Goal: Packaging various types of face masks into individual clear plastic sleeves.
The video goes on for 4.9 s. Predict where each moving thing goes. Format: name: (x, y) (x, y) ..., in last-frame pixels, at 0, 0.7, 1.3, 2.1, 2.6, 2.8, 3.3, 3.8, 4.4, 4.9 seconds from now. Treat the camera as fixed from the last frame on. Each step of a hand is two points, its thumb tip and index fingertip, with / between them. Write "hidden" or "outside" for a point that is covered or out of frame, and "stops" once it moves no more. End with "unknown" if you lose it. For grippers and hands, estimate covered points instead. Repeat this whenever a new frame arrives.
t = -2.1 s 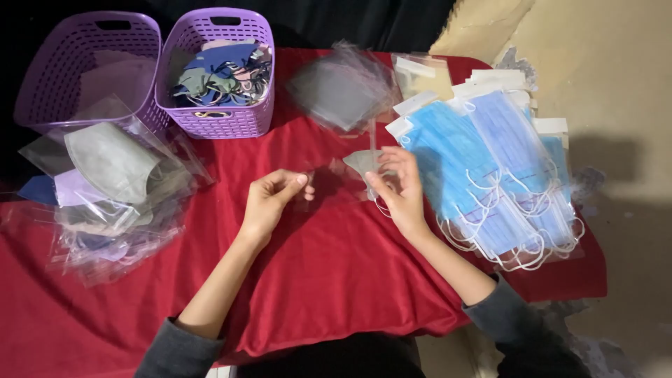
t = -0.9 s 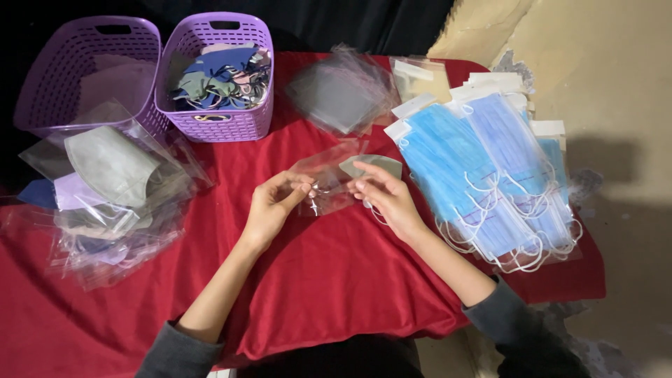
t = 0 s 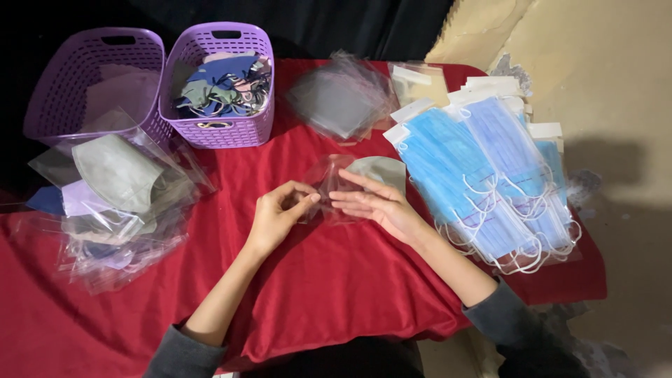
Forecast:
grey folded face mask: (380, 173) (380, 173) (372, 176) (379, 161) (381, 135) (380, 134) (376, 132) (382, 193) (399, 190) (395, 178)
clear plastic sleeve: (330, 189) (325, 180) (303, 156) (294, 155) (306, 154) (316, 156) (324, 164) (327, 172) (313, 164) (292, 165)
left hand: (317, 199)/(315, 193) (331, 204)/(338, 188) (290, 172)/(304, 168) (280, 169)/(293, 168) (291, 175)/(307, 172) (300, 179)/(317, 184) (317, 188)/(325, 180) (333, 190)/(337, 180) (309, 178)/(316, 166) (285, 172)/(289, 159)
right hand: (356, 196)/(340, 172) (366, 183)/(341, 168) (381, 173)/(387, 147) (393, 172)/(395, 162) (381, 180)/(382, 170) (379, 180)/(384, 174) (378, 184)/(383, 180) (383, 192)/(385, 185) (389, 181)/(393, 162) (395, 179)/(402, 171)

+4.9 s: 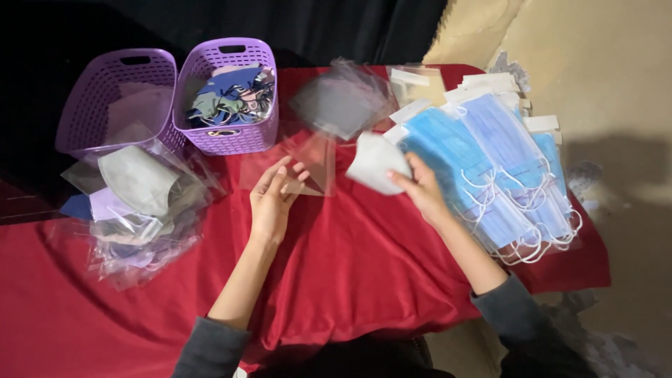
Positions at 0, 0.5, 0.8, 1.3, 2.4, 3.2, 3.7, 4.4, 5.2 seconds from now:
grey folded face mask: (377, 164) (357, 194) (355, 207) (361, 211) (388, 171) (364, 188) (361, 197) (344, 186) (330, 189)
clear plastic sleeve: (291, 162) (286, 160) (289, 161) (289, 158) (320, 170) (331, 186) (328, 171) (331, 174) (325, 173)
left hand: (284, 169)/(288, 157) (278, 167)/(283, 156) (281, 168)/(287, 157) (283, 168)/(287, 156) (319, 181)/(324, 170) (335, 195)/(339, 190) (336, 196)/(335, 175) (340, 192)/(337, 181) (329, 182)/(336, 185)
right hand: (390, 172)/(396, 164) (362, 196)/(369, 176) (362, 213)/(360, 170) (369, 214)/(367, 198) (386, 173)/(386, 170) (365, 191)/(364, 174) (369, 191)/(372, 179) (375, 195)/(370, 186) (361, 215)/(356, 187)

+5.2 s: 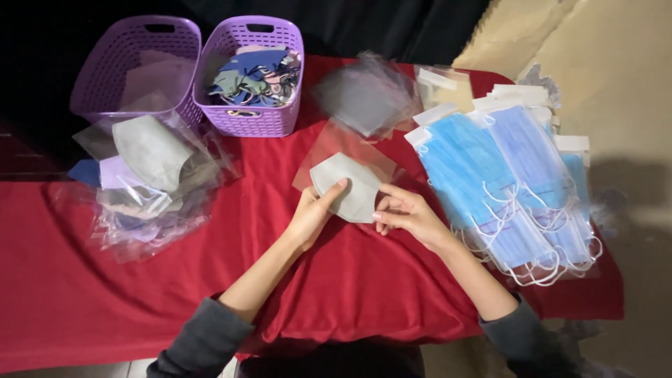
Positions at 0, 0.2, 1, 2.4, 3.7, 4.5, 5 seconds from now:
grey folded face mask: (346, 187) (347, 187) (188, 200) stops
clear plastic sleeve: (344, 170) (345, 172) (204, 189) stops
dark blue folded face mask: (255, 60) (255, 60) (255, 60) (270, 64) (363, 203) stops
left hand: (347, 180)/(354, 184) (351, 180)/(352, 178) (144, 160)/(93, 129) (256, 66)/(251, 56) (349, 165)/(353, 157) (357, 127)/(358, 125) (349, 115)/(349, 112)
right hand: (376, 217)/(373, 188) (378, 216)/(375, 185) (383, 202)/(371, 188) (382, 202)/(377, 186) (390, 192)/(382, 177) (387, 195)/(382, 180) (385, 195)/(381, 180)

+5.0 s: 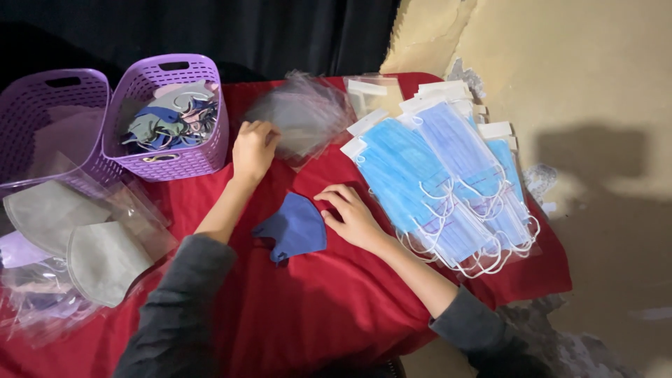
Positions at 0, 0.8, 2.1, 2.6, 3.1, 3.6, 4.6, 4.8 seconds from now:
dark blue folded face mask: (296, 226) (296, 226) (296, 226) (296, 226) (296, 226) (291, 228) (307, 212) (307, 211)
clear plastic sleeve: (294, 124) (300, 195) (287, 223) (296, 201) (275, 198) (221, 184) stops
left hand: (276, 139)/(275, 136) (258, 216)/(269, 215) (275, 217)/(266, 194) (251, 208)/(264, 187) (270, 212)/(283, 201) (216, 189)/(227, 177) stops
right hand: (323, 213)/(315, 199) (336, 199)/(330, 185) (337, 194)/(337, 189) (326, 202)/(321, 201) (318, 209)/(308, 208) (301, 240)/(314, 209) (318, 214)/(321, 200) (312, 214)/(317, 187)

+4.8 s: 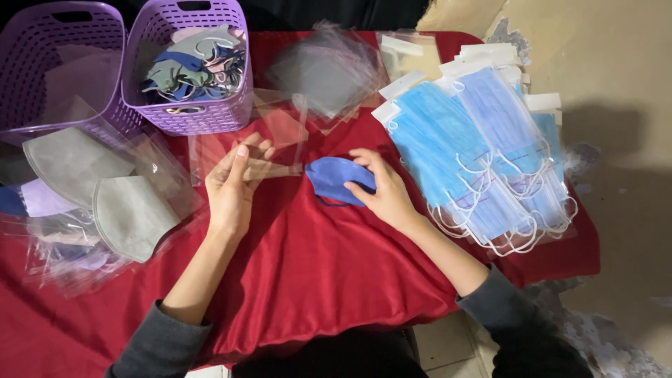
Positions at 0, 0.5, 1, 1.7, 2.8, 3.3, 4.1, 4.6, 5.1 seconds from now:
dark blue folded face mask: (339, 180) (340, 181) (352, 162) (364, 147) (355, 168) (348, 172) (340, 192) (344, 201) (337, 196)
clear plastic sleeve: (249, 143) (250, 142) (251, 143) (253, 143) (261, 146) (277, 153) (280, 159) (290, 156) (287, 156)
left hand: (244, 148)/(255, 136) (245, 149)/(257, 136) (246, 149)/(259, 140) (248, 148)/(261, 141) (255, 154)/(266, 144) (279, 165)/(291, 153) (310, 192)/(304, 152) (315, 199)/(314, 159) (309, 192)/(308, 157)
right hand: (344, 183)/(352, 154) (342, 197)/(341, 173) (369, 167)/(358, 161) (377, 159)/(370, 148) (370, 162)/(371, 142) (361, 174)/(364, 147) (359, 172)/(353, 153) (383, 159)/(385, 130) (355, 176)/(352, 156)

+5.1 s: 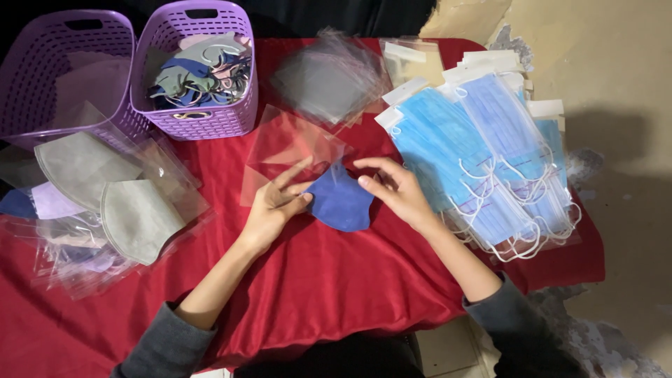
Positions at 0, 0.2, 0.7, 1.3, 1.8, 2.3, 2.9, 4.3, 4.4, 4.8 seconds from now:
dark blue folded face mask: (340, 200) (340, 201) (341, 199) (340, 199) (339, 202) (347, 191) (356, 189) (316, 185) (316, 187) (314, 176)
clear plastic sleeve: (291, 160) (291, 160) (294, 160) (292, 161) (292, 163) (285, 165) (298, 163) (295, 168) (303, 171) (305, 172)
left hand: (312, 195)/(311, 160) (311, 195)/(313, 160) (314, 197)/(315, 162) (314, 196)/(316, 161) (315, 197)/(315, 162) (310, 190)/(307, 156) (319, 203)/(315, 160) (321, 193)/(319, 192) (322, 196)/(321, 194) (329, 205)/(329, 195)
right hand: (357, 180)/(355, 159) (353, 194)/(351, 175) (352, 192)/(351, 162) (348, 196)/(345, 170) (347, 194)/(347, 180) (357, 188)/(353, 176) (359, 180)/(359, 166) (353, 199)/(350, 193) (351, 200)/(349, 193) (351, 194)/(352, 181)

